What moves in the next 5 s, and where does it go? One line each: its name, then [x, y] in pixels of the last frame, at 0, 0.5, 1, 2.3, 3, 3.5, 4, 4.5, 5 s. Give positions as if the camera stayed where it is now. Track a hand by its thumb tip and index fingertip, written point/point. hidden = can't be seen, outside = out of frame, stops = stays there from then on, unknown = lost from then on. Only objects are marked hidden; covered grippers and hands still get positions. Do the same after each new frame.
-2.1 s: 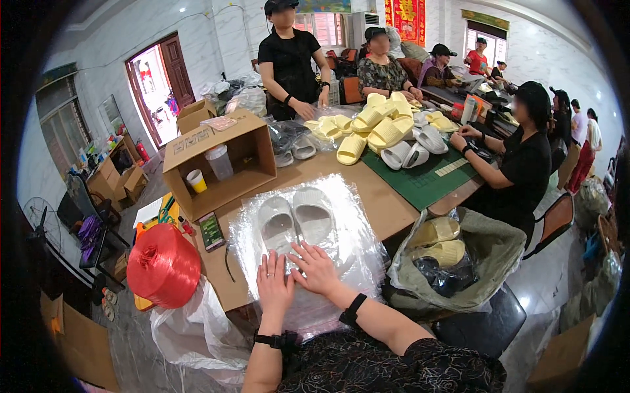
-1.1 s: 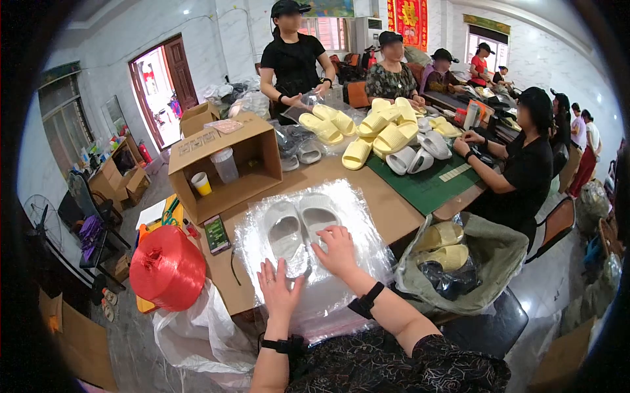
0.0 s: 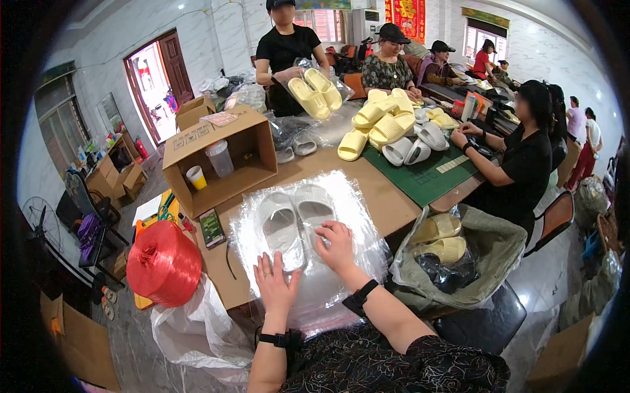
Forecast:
pair of grey slippers in a clear plastic bag: [299, 222] [299, 222] [299, 224] [452, 231] [457, 250] stops
light grey slipper: [397, 150] [397, 150] [397, 150] [397, 150] [397, 150] [397, 150] [394, 151] [357, 167] [360, 171]
light grey slipper: [418, 151] [418, 151] [418, 151] [418, 151] [418, 151] [418, 151] [415, 150] [371, 187] [374, 198]
left hand: [297, 272]/[277, 254] [297, 272]/[277, 254] [297, 272]/[277, 255] [285, 272]/[270, 255] [286, 273]/[273, 259] [290, 276]/[275, 261] [293, 282]/[277, 266] [291, 275]/[277, 261] [295, 274]/[279, 261]
right hand: [319, 239]/[318, 232] [320, 239]/[325, 221] [320, 237]/[339, 211] [446, 236]/[451, 237] [421, 221]/[429, 213] [392, 170]/[402, 154] [396, 172]/[403, 162] [354, 225]/[358, 209] [379, 198]/[382, 178]

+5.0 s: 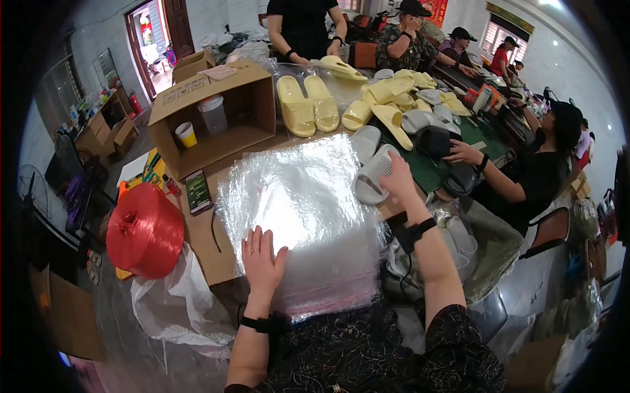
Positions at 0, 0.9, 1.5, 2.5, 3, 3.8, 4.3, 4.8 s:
light grey slipper: [364, 143] [349, 132] [286, 204] [294, 215] [299, 223] stops
light grey slipper: [376, 175] [368, 99] [335, 182] [325, 189] [333, 198] stops
right hand: [381, 175]/[387, 154] [377, 103]/[376, 81] [273, 210]/[272, 187] [304, 198]/[313, 197] [313, 210]/[323, 210] [311, 212]/[320, 209] stops

